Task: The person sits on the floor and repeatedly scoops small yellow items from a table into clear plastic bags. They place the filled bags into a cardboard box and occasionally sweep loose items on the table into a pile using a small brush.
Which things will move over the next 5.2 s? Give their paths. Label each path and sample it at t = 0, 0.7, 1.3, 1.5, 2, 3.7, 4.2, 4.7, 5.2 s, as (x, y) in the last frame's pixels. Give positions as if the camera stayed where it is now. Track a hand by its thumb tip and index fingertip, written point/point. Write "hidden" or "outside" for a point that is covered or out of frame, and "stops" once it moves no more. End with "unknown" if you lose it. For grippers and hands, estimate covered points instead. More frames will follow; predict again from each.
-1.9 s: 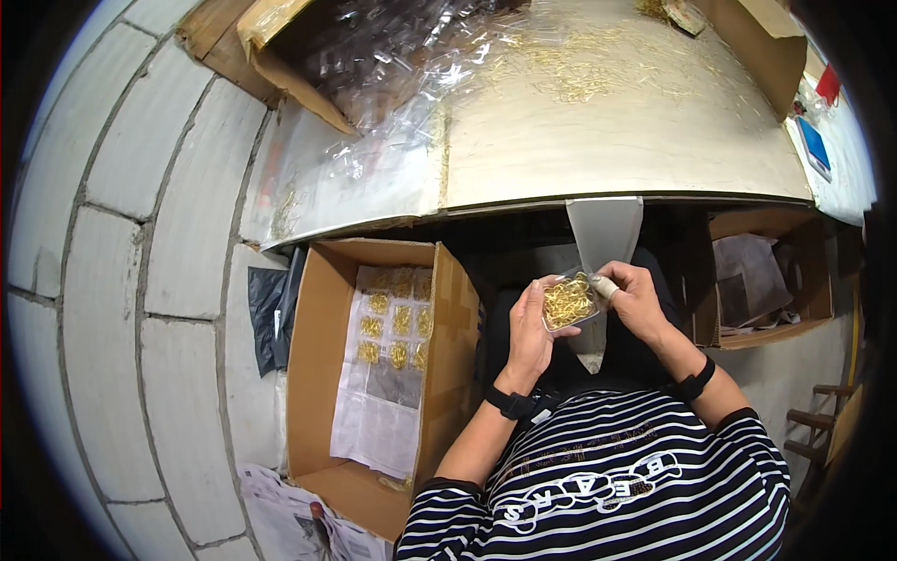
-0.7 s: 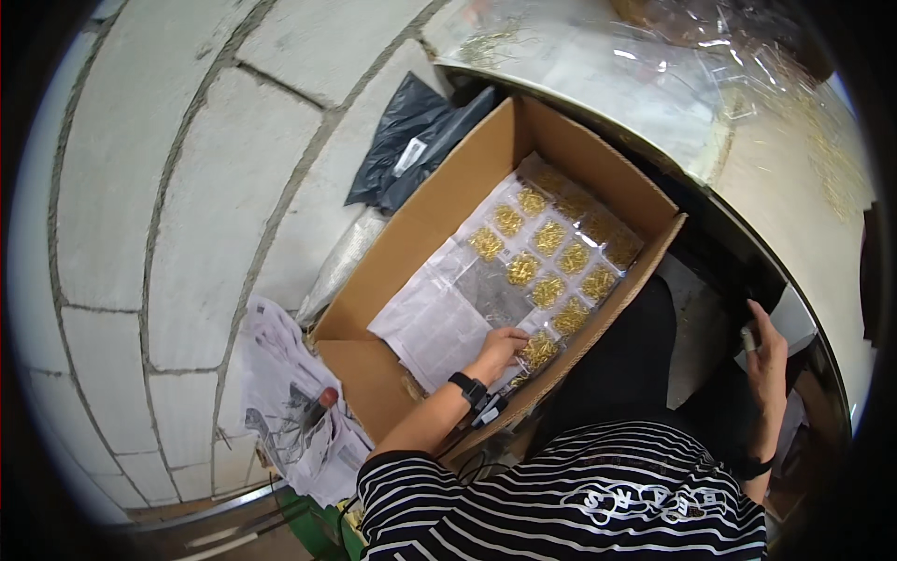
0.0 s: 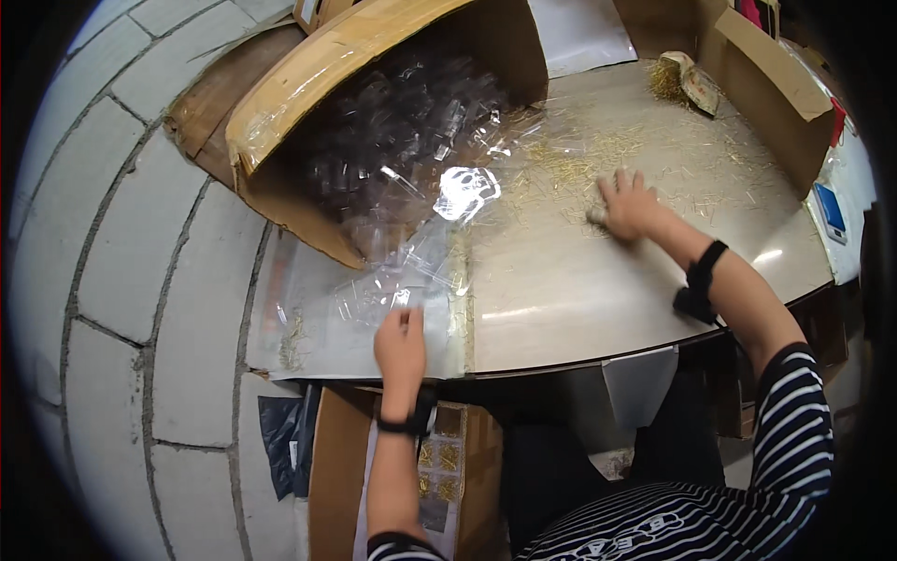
clear plastic pack of gold pins: (404, 295) (454, 303) (620, 437) (626, 438) (625, 442) (614, 432) (627, 439) (592, 458) (613, 450)
loose gold pins: (596, 189) (639, 254) (616, 335) (634, 405) hidden hidden hidden hidden hidden
left hand: (419, 313)/(414, 318) (459, 294)/(451, 291) (602, 409)/(619, 408) (613, 404)/(633, 403) (609, 417)/(627, 419) (603, 416)/(610, 409) (612, 416)/(628, 416) (577, 432)/(596, 429) (595, 431)/(611, 429)
right hand: (598, 209)/(610, 177) (647, 239)/(658, 208) (616, 321)/(610, 287) (641, 370)/(637, 337) (666, 438)/(652, 421) (606, 319)/(605, 284) (679, 434)/(667, 418) (610, 474)/(598, 453) (634, 430)/(626, 418)

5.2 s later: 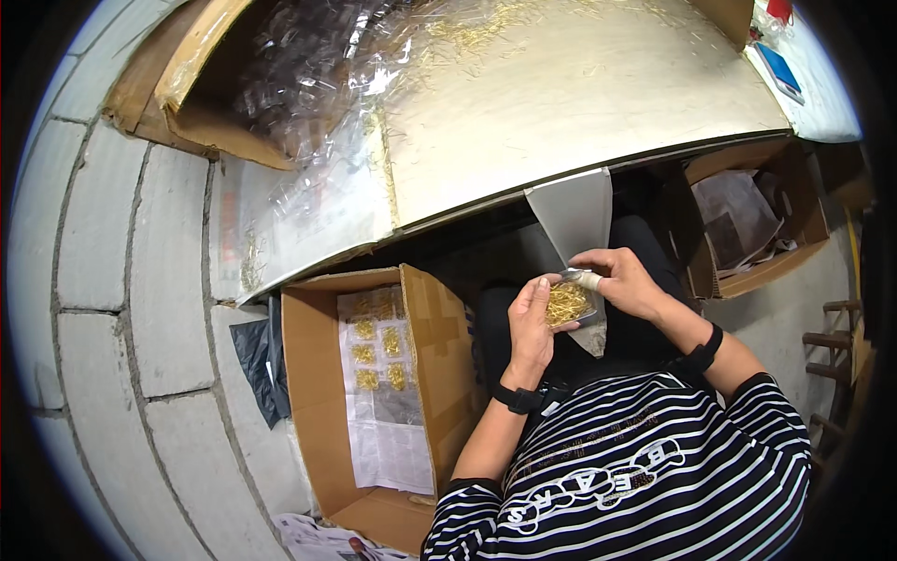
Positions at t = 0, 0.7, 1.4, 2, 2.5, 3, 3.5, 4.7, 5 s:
clear plastic pack of gold pins: (566, 300) (555, 293) (569, 287) (561, 292) (553, 294) (547, 300) (518, 302) (374, 426) (413, 410)
left hand: (540, 279)/(559, 277) (526, 278)/(548, 272) (568, 316)/(549, 263) (526, 286)/(543, 269) (531, 284)/(544, 272) (522, 284)/(536, 269) (485, 291)/(511, 276) (382, 420)/(383, 411) (417, 412)/(418, 404)
right hand: (583, 274)/(573, 264) (578, 300)/(554, 272) (578, 260)/(577, 263) (572, 319)/(559, 271) (567, 300)/(560, 285) (565, 311)/(545, 269) (566, 270)/(550, 248) (602, 231)/(594, 229) (575, 252)/(567, 252)

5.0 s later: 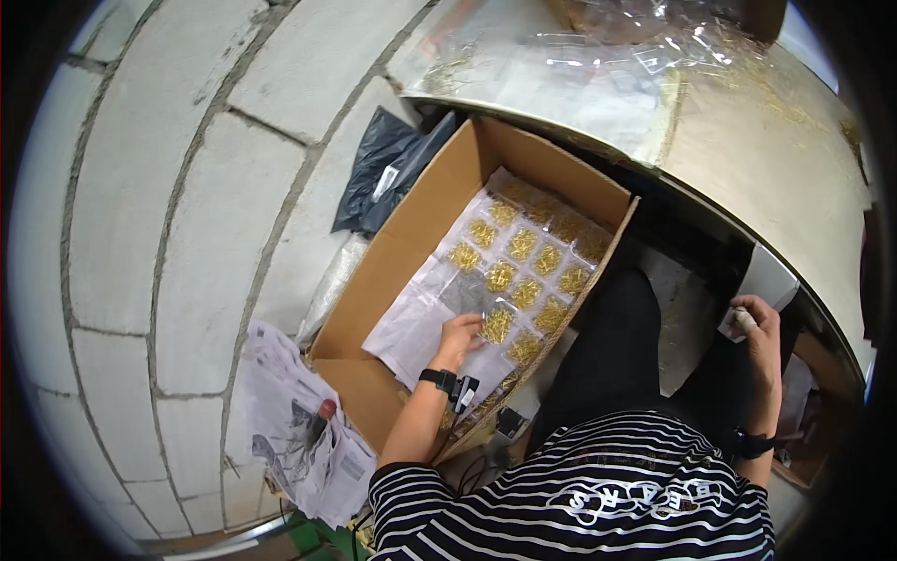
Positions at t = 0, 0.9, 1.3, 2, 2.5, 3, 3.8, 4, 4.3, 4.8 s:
clear plastic pack of gold pins: hidden (646, 72) (671, 111) (659, 317) (696, 344) (692, 349) (675, 339) (679, 347) (678, 341) (688, 346)
loose gold pins: hidden (764, 116) (790, 166) (793, 217) (766, 309) hidden hidden hidden hidden hidden
left hand: (475, 325)/(479, 318) (647, 92)/(636, 88) (659, 98)/(651, 93) (652, 281)/(662, 290) (697, 305)/(705, 321) (694, 312)/(700, 329) (679, 314)/(682, 321) (685, 324)/(686, 326) (684, 322)/(684, 323) (687, 311)/(695, 323)
right hand: (738, 312)/(731, 306) (762, 144)/(770, 124) (790, 195)/(798, 172) (805, 204)/(811, 190) (775, 272)/(781, 238) (743, 357)/(747, 333) (752, 187)/(750, 163) (784, 200)/(784, 173) (778, 251)/(776, 222) (784, 232)/(782, 204)

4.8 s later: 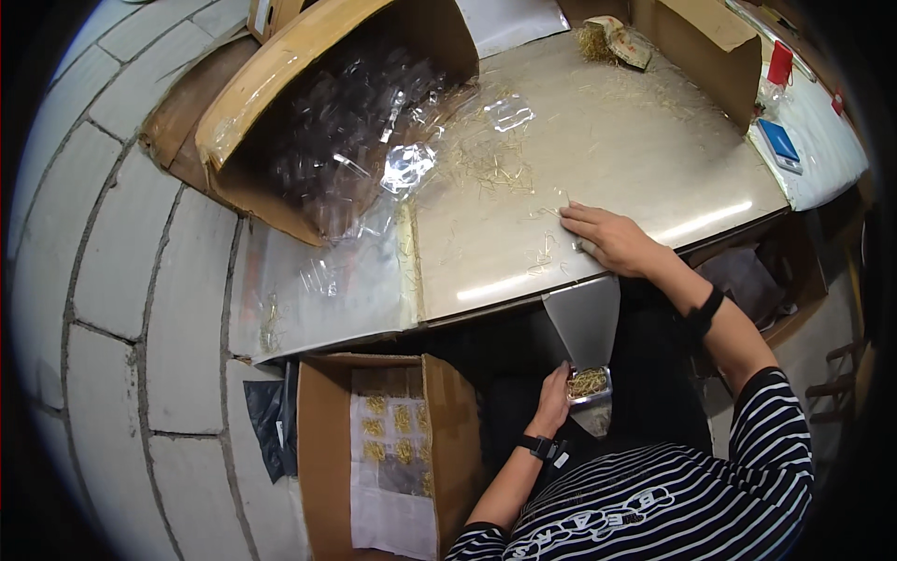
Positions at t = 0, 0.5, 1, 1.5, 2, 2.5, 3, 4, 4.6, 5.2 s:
clear plastic pack of gold pins: (589, 384) (598, 379) (588, 391) (578, 390) (583, 386) (570, 388) (594, 376) (589, 383) (562, 378) (466, 397)
left hand: (565, 363)/(582, 362) (575, 356)/(591, 353) (569, 366)/(591, 371) (559, 363)/(582, 360) (560, 364)/(583, 362) (582, 379)/(581, 355) (610, 369)/(606, 340) (562, 369)/(579, 361) (530, 366)/(556, 355) (422, 397)/(449, 387)
right hand: (585, 240)/(566, 219) (555, 289)/(542, 261) (639, 375)/(626, 362) (598, 405)/(578, 382) (608, 395)/(593, 374) (578, 393)/(576, 377) (572, 382)/(575, 342) (611, 373)/(608, 352) (586, 401)/(569, 369) (490, 445)/(441, 416)

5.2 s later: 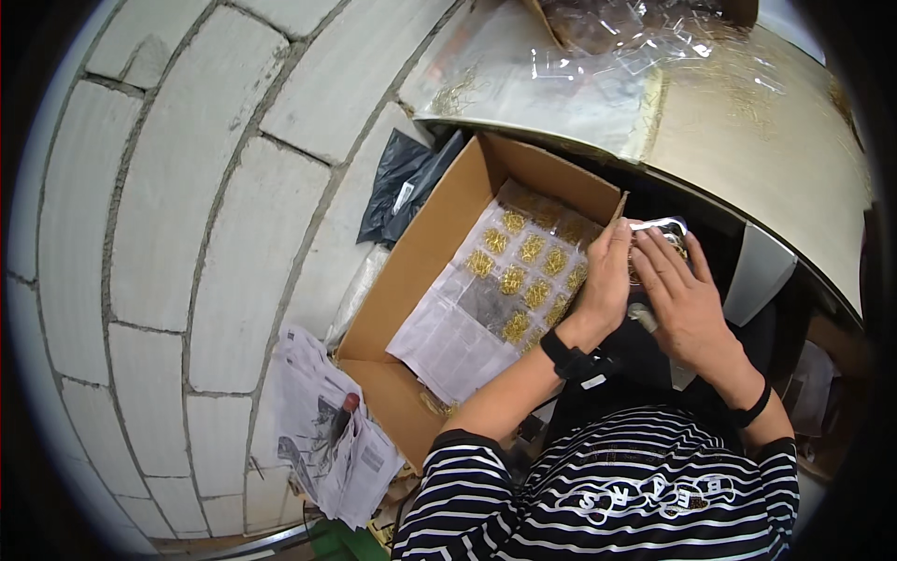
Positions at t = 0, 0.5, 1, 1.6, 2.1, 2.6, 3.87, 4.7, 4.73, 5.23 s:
clear plastic pack of gold pins: (659, 250) (477, 281) (494, 308) stops
clear plastic pack of gold pins: hidden hidden hidden hidden (720, 75) (718, 146) (658, 301) (706, 334) (704, 333) (699, 336)
loose gold pins: (747, 104) (747, 104) (747, 104) (747, 104) (750, 111) (774, 177) (758, 166) hidden hidden hidden
left hand: (620, 223)/(646, 231) (459, 281)/(468, 279) (474, 322)/(472, 316) (694, 87)/(687, 97) (709, 82)/(703, 85) (703, 124)/(708, 127) (646, 283)/(656, 287) (704, 299)/(712, 314) (703, 298)/(711, 313) (697, 303)/(705, 320)
right hand: (644, 312)/(638, 249) (690, 292)/(671, 238) (711, 298)/(700, 258) (833, 169)/(842, 164) (750, 155)/(746, 125) (787, 183)/(799, 165) (752, 153)/(754, 131) (768, 333)/(765, 305) (765, 337)/(761, 310) (740, 335)/(743, 310)

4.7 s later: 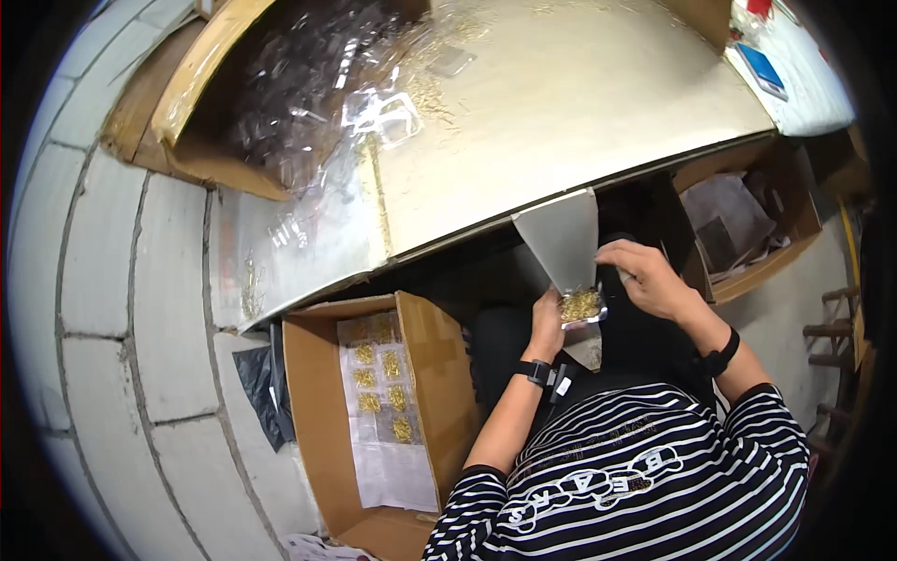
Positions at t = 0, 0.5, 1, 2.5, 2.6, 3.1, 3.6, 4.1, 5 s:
clear plastic pack of gold pins: (582, 306) (572, 320) (571, 324) (582, 303) (580, 305) (574, 326) (560, 321) (555, 314) (567, 300)
left hand: (555, 283)/(575, 284) (546, 300)/(569, 301) (549, 302)/(565, 301) (557, 278)/(576, 278) (558, 279)/(578, 278) (553, 307)/(570, 308) (537, 299)/(556, 293) (531, 296)/(546, 286) (544, 306)/(558, 282)
right hand: (628, 273)/(601, 260) (601, 296)/(584, 277) (573, 299)/(561, 291) (547, 248)/(532, 221) (561, 258)/(545, 231) (607, 309)/(593, 285) (579, 339)/(561, 306) (571, 328)/(552, 287) (589, 336)/(577, 325)

